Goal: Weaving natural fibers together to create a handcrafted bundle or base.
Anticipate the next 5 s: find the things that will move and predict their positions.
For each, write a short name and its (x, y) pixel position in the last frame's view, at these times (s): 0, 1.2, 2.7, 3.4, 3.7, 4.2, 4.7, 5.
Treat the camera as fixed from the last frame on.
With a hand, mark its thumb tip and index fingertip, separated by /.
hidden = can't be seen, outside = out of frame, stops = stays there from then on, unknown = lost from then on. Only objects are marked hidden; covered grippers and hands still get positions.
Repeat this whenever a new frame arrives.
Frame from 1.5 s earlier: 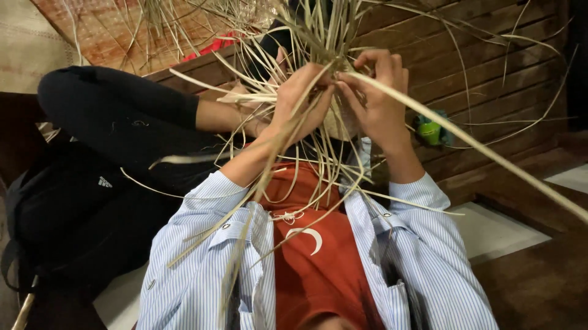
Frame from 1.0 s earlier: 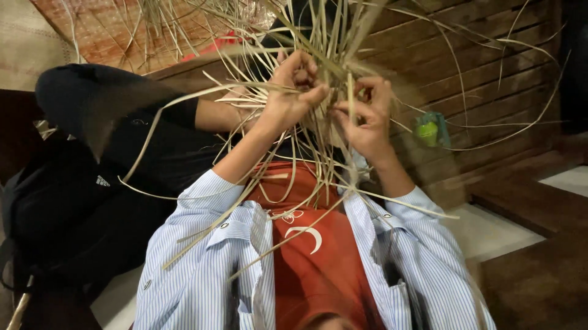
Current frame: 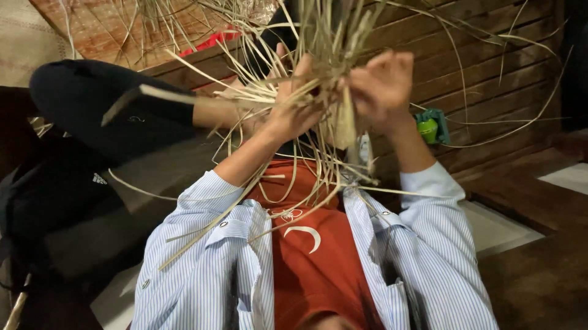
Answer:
left hand: (337, 90)/(323, 69) (335, 93)/(322, 60) (320, 79)/(325, 80) (323, 84)/(319, 67) (323, 86)/(322, 70) (321, 80)/(309, 63) (319, 82)/(305, 57) (324, 85)/(312, 59)
right hand: (340, 83)/(339, 81) (336, 100)/(338, 95) (337, 101)/(337, 92) (335, 84)/(332, 73) (330, 81)/(332, 77) (326, 89)/(327, 85) (333, 104)/(325, 89) (330, 93)/(331, 87)

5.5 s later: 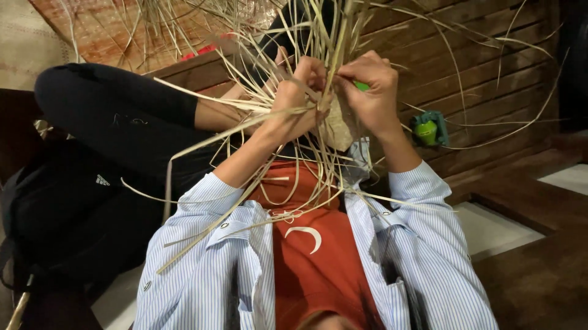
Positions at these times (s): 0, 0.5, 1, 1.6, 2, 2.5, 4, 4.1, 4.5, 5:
partly woven straw basket with loose strands: (331, 103) (328, 103) (325, 104) (332, 101) (326, 92) (330, 95) (340, 85) (342, 80) (332, 82) (336, 79)
left hand: (327, 94)/(323, 73) (327, 90)/(316, 63) (312, 71)/(313, 62) (325, 99)/(331, 77) (334, 89)/(324, 55) (329, 97)/(328, 60) (335, 62)/(350, 58) (329, 70)/(327, 51) (252, 43)/(262, 69) (338, 69)/(335, 67)
right hand: (333, 80)/(333, 74) (336, 96)/(353, 86) (335, 112)/(341, 93) (353, 86)/(347, 86) (344, 110)/(331, 95) (339, 89)/(359, 55) (331, 93)/(336, 84) (296, 149)/(301, 131) (298, 136)/(314, 132) (326, 112)/(327, 110)

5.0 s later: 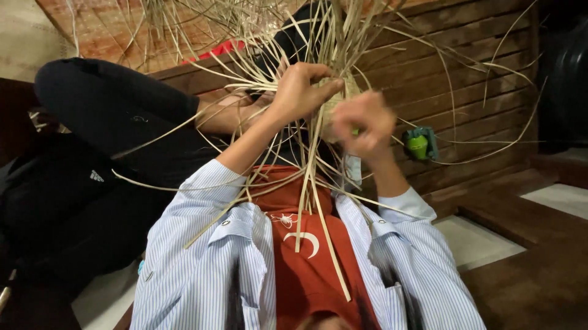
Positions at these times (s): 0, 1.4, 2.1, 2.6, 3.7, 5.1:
partly woven straw basket with loose strands: (336, 93) (332, 99) (327, 97) (328, 97) (325, 100) (334, 101)
left hand: (339, 84)/(336, 83) (333, 88)/(340, 78) (329, 81)/(325, 72) (326, 85)/(332, 74) (319, 86)/(315, 68) (332, 83)/(334, 69)
right hand: (329, 121)/(329, 120) (344, 79)/(342, 69) (340, 80)/(345, 78) (335, 79)/(333, 71) (330, 111)/(333, 91) (338, 77)/(340, 69)

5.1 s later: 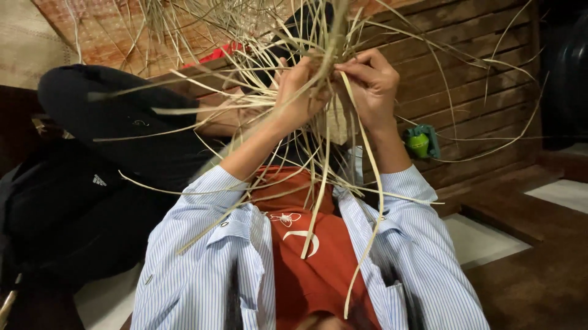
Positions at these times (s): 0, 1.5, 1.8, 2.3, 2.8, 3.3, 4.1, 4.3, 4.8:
left hand: (330, 78)/(332, 64) (330, 90)/(326, 64) (330, 88)/(330, 63) (332, 89)/(334, 76) (323, 78)/(314, 58) (324, 84)/(328, 58) (328, 80)/(321, 60) (323, 79)/(322, 73) (323, 86)/(326, 73)
right hand: (336, 73)/(337, 64) (339, 92)/(336, 80) (341, 90)/(344, 79) (361, 82)/(363, 75) (367, 152)/(350, 155) (340, 89)/(336, 74) (342, 75)/(346, 68) (336, 87)/(337, 79) (336, 90)/(328, 71)

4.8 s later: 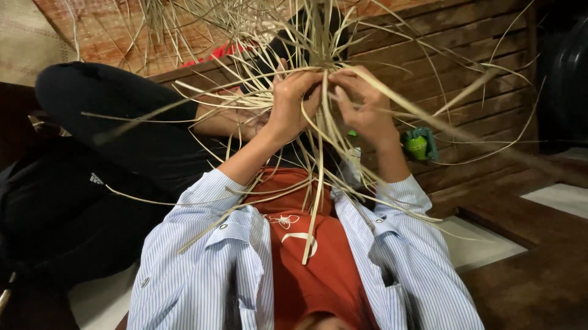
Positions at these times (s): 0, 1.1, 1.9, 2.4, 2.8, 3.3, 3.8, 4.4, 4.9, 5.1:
partly woven straw basket with loose strands: (327, 97) (325, 103) (323, 103) (330, 104) (327, 103) (326, 102) (347, 120) (339, 108) stops
left hand: (324, 90)/(327, 77) (321, 88)/(317, 86) (315, 87)/(298, 59) (324, 87)/(320, 67) (312, 65)/(312, 68) (327, 84)/(321, 67) (353, 111)/(357, 89) (318, 59)/(322, 77) (342, 98)/(344, 83) (342, 88)/(338, 92)
right hand: (337, 94)/(329, 75) (322, 96)/(333, 86) (333, 121)/(326, 82) (329, 85)/(333, 81) (336, 84)/(340, 79) (332, 116)/(346, 112) (361, 130)/(403, 89) (388, 79)/(383, 50) (345, 101)/(346, 89) (348, 83)/(351, 90)

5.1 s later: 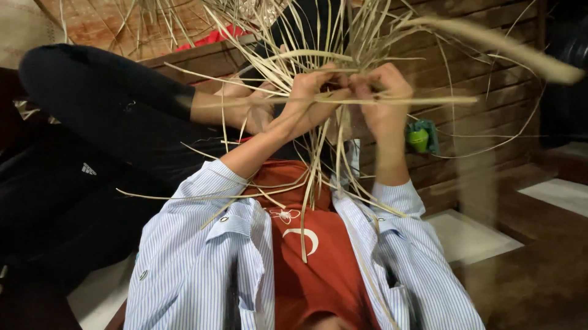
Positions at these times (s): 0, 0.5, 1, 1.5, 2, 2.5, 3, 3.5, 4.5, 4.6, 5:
left hand: (351, 82)/(347, 86) (354, 90)/(347, 75) (333, 82)/(334, 77) (329, 82)/(328, 72) (336, 84)/(330, 72) (336, 84)/(330, 61) (334, 91)/(333, 71) (336, 88)/(335, 68) (343, 92)/(351, 75) (340, 87)/(346, 78) (336, 84)/(332, 67)
right hand: (356, 76)/(359, 84) (358, 89)/(344, 77) (343, 76)/(346, 64) (339, 103)/(335, 92) (337, 105)/(335, 95) (351, 72)/(355, 62) (344, 85)/(340, 79) (341, 85)/(343, 70) (345, 82)/(347, 74) (348, 72)/(353, 66) (359, 55)/(371, 59)

